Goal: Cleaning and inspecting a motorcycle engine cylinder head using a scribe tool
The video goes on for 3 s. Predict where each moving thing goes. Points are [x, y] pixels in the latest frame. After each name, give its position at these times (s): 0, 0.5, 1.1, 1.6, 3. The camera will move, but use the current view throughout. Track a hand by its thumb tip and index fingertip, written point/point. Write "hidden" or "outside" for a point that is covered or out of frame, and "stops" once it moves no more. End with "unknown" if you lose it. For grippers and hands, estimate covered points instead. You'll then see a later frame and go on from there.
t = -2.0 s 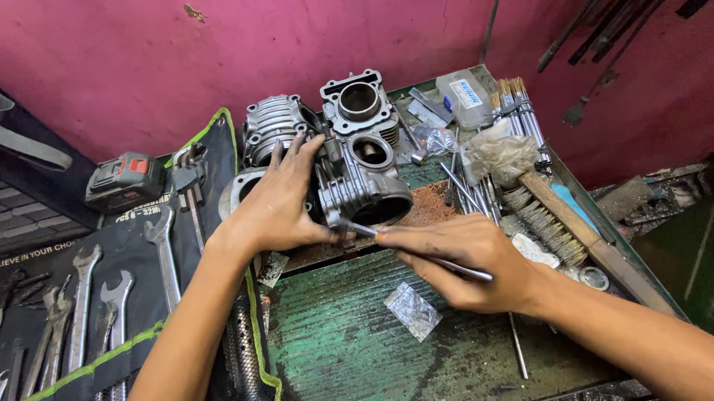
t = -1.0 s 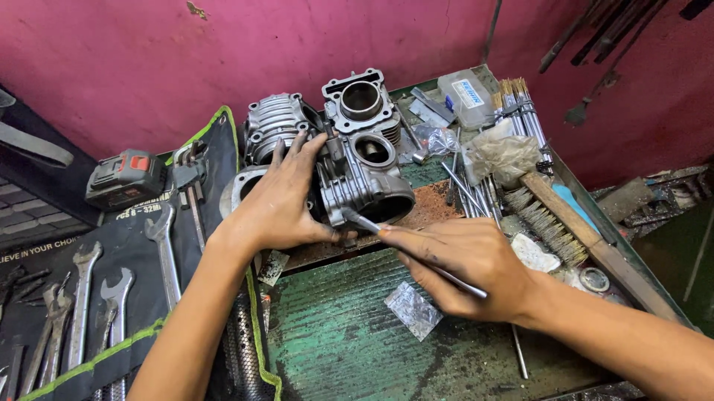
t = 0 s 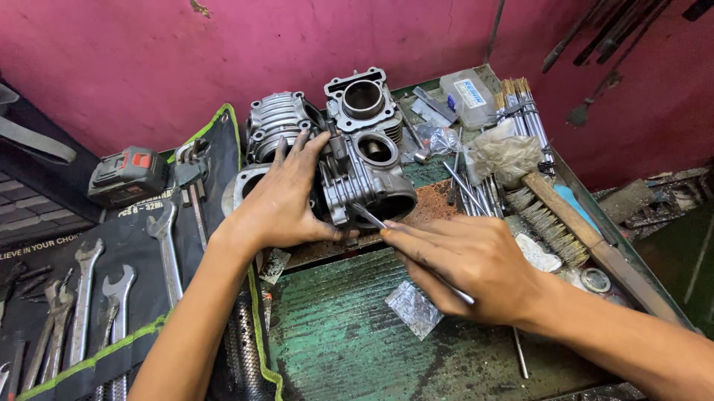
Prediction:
thin metal scribe tool: [413, 253] [408, 262] [412, 257] [412, 260] [418, 239]
right hand: [410, 256]/[385, 239] [406, 265]/[379, 248] [410, 264]/[384, 244] [408, 261]/[375, 242] [412, 247]/[386, 224]

